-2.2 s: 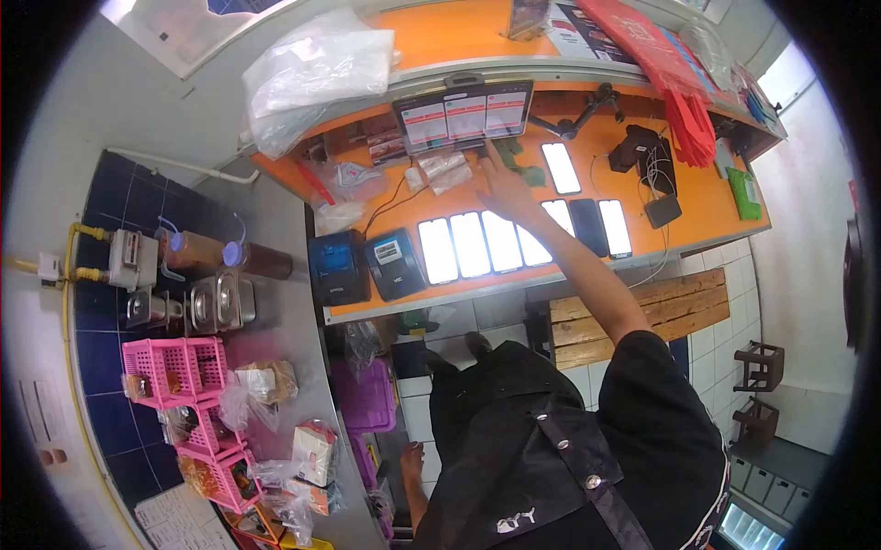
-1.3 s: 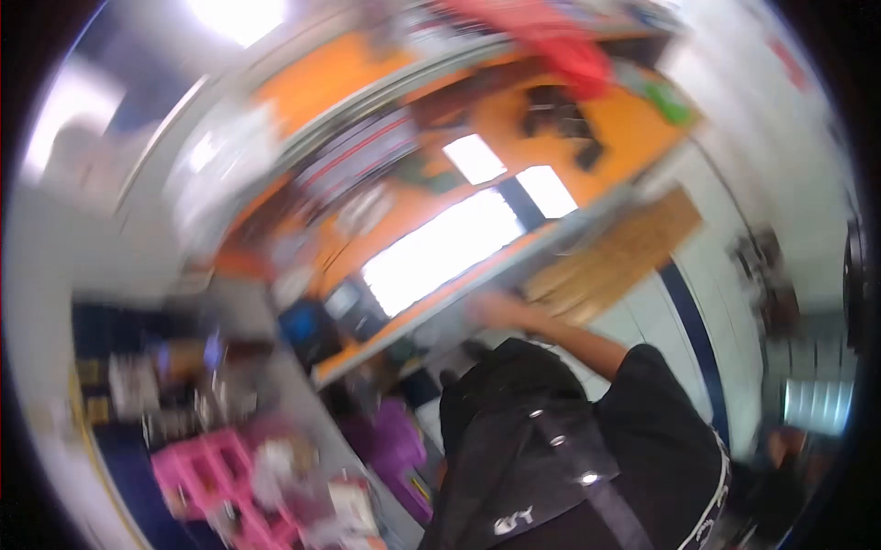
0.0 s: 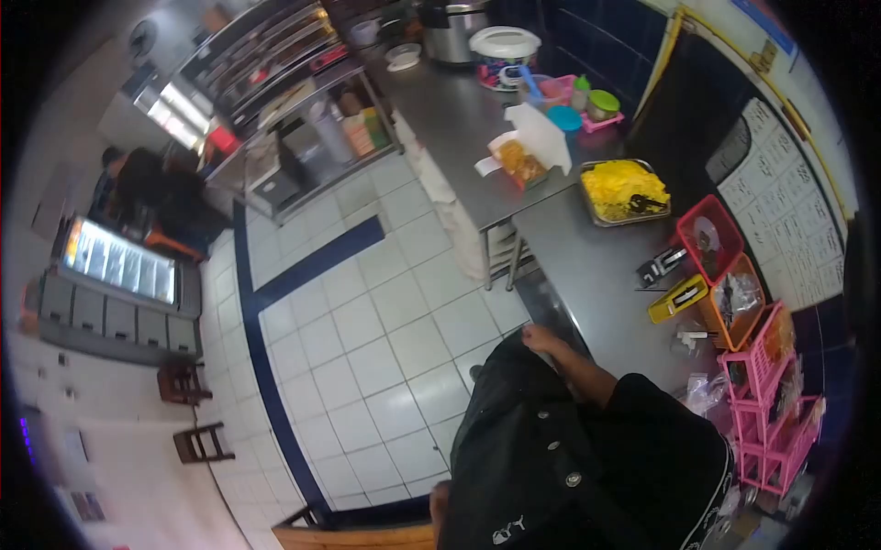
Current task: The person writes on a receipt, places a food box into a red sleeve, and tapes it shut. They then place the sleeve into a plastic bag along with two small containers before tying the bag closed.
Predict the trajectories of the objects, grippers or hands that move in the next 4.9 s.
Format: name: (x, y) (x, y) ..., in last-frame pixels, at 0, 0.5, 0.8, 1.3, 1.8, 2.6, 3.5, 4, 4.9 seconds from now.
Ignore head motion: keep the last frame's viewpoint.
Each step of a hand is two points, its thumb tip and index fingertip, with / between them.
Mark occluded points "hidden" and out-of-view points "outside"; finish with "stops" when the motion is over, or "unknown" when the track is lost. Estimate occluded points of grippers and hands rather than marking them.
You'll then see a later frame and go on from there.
red and white cardboard food box: (524, 158) (524, 158) (524, 153) (548, 184) (618, 269) stops
white paper receipt: (486, 166) (486, 166) (488, 163) (489, 213) (530, 252) (618, 263) (639, 305) (643, 339) (617, 344)
thin dark pen: hidden hidden hidden hidden hidden (638, 340) (645, 374) (635, 409) (632, 393)
left hand: (453, 476)/(451, 475) (417, 260)/(416, 261) (480, 162)/(479, 154) (480, 210)/(489, 203) (526, 252)/(538, 244) (604, 280)/(631, 243) (627, 318)/(657, 292) (629, 349)/(661, 327) (603, 354)/(622, 334)
right hand: (518, 337)/(522, 336) (539, 182)/(536, 191) (537, 181)/(535, 193) (564, 224)/(556, 228) (646, 310)/(649, 305) (624, 359)/(626, 349) (638, 381)/(645, 377) (626, 393)/(619, 397) (637, 379)/(619, 384)

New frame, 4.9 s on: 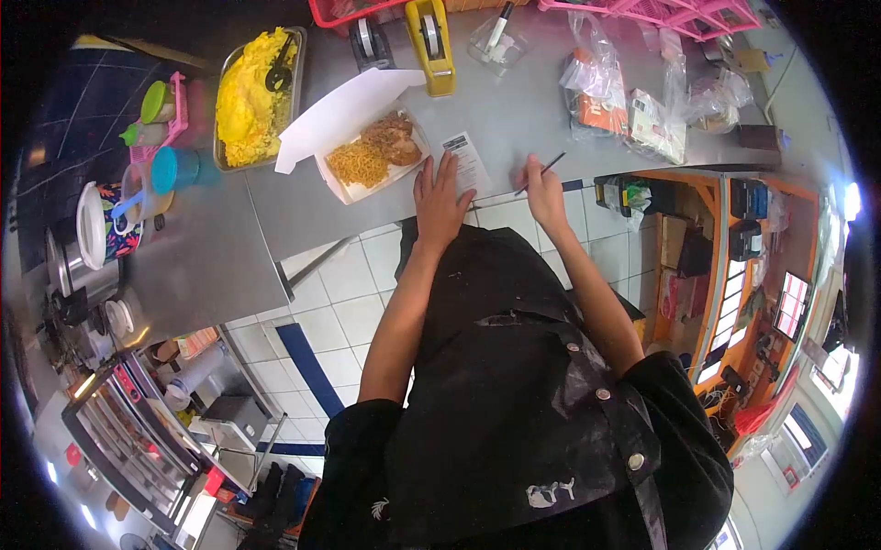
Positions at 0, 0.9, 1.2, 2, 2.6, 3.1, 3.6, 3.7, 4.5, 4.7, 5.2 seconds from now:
thin dark pen: (541, 172) (484, 186) (485, 181) (486, 191) (493, 184) (486, 196) (485, 196) (484, 195) (487, 195) (488, 196) (497, 191)
right hand: (525, 160)/(521, 182) (470, 181)/(480, 179) (479, 177)/(488, 173) (478, 189)/(487, 186) (485, 180)/(494, 179) (477, 193)/(485, 190) (475, 193)/(484, 191) (476, 193)/(485, 191) (479, 192)/(489, 190) (477, 192)/(488, 189) (483, 187)/(494, 185)

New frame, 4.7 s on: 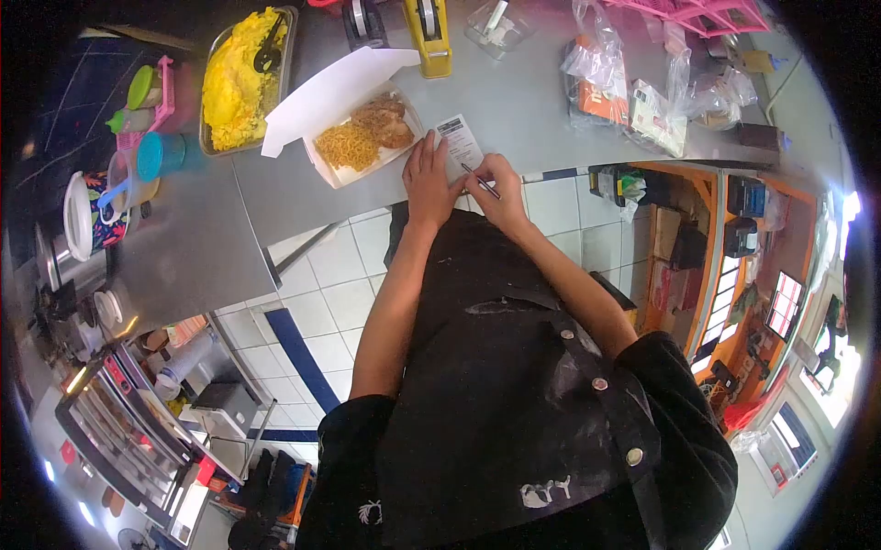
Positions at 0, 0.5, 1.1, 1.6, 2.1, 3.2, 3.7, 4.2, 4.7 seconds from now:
red and white cardboard food box: (358, 128) (358, 128) (358, 128) (358, 128) (358, 128) (358, 128) (360, 124) (393, 165) (415, 187)
white paper receipt: (458, 143) (458, 143) (460, 144) (460, 143) hidden (465, 148) (472, 114) stops
thin dark pen: (482, 181) (492, 176) (483, 183) (484, 184) (486, 186) (536, 167) (476, 119) stops
right hand: (472, 177)/(482, 174) (477, 172)/(489, 170) (472, 179)/(481, 176) (472, 180)/(483, 178) (473, 182)/(482, 180) (518, 149)/(527, 150) (480, 137)/(494, 114) (469, 203)/(479, 206) (456, 228)/(463, 226)

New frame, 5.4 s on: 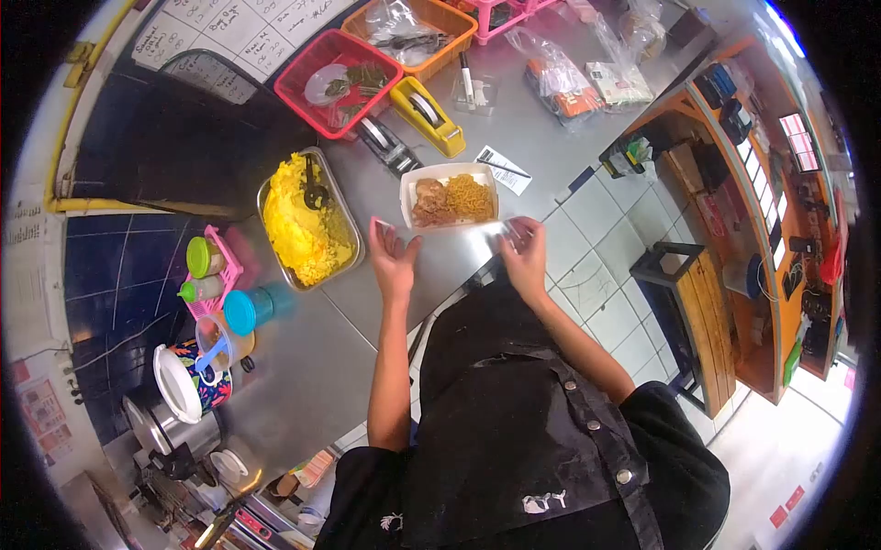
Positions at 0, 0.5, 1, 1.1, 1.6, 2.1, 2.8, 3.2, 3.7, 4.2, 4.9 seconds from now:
red and white cardboard food box: (450, 201) (449, 230) (450, 226) (446, 226) (446, 228) (444, 219) (454, 231) (446, 217) (448, 213) (443, 203) (451, 212)
left hand: (415, 239)/(375, 217) (413, 275)/(430, 255) (415, 249)/(382, 235) (411, 247)/(382, 239) (400, 257)/(398, 243) (421, 233)/(391, 211) (436, 253)/(428, 225) (412, 236)/(377, 216) (405, 235)/(408, 222) (442, 227)/(412, 178) (450, 240)/(429, 184)
right hand: (499, 235)/(519, 215) (505, 258)/(483, 241) (489, 228)/(509, 201) (491, 219)/(514, 199) (495, 229)/(489, 219) (483, 210)/(492, 197) (471, 225)/(485, 206) (490, 219)/(517, 199) (493, 221)/(491, 211) (467, 192)/(475, 171) (471, 188)/(471, 187)

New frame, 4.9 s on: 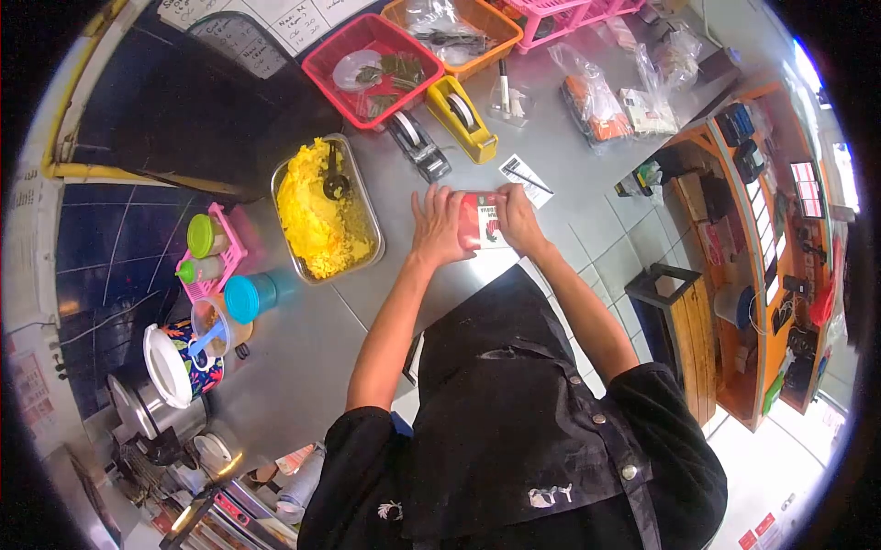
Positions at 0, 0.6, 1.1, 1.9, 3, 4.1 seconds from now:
red and white cardboard food box: (478, 220) (491, 253) (491, 253) (489, 256) (444, 215) (444, 215)
white paper receipt: (527, 179) (527, 179) (527, 179) (527, 179) (522, 194) (449, 240)
left hand: (473, 248)/(462, 190) (486, 276)/(473, 228) (490, 279)/(479, 228) (485, 283)/(479, 227) (542, 220)/(533, 201) (469, 222)/(458, 218)
right hand: (500, 199)/(500, 198) (485, 135)/(486, 139) (504, 148)/(503, 148) (497, 225)/(497, 218) (491, 132)/(486, 135) (470, 217)/(459, 190)

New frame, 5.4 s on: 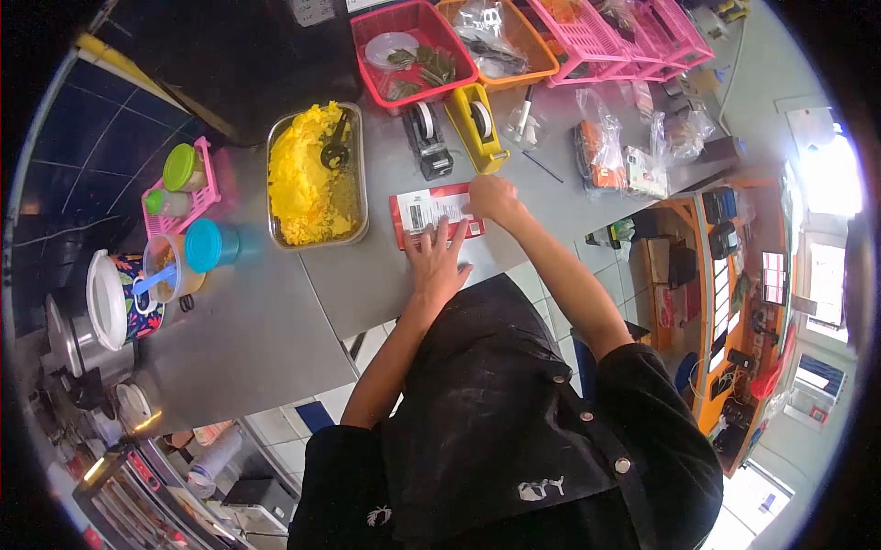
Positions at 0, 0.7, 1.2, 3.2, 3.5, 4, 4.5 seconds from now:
left hand: (470, 265)/(465, 222) (450, 274)/(443, 225) (449, 275)/(440, 226) (605, 252)/(588, 249) (657, 240)/(644, 235) (673, 232)/(662, 226) (670, 234)/(659, 227)
right hand: (474, 208)/(482, 196) (503, 151)/(496, 152) (453, 194)/(446, 190) (731, 220)/(727, 223) (800, 220)/(802, 218) (792, 216)/(794, 215) (795, 226)/(793, 226)

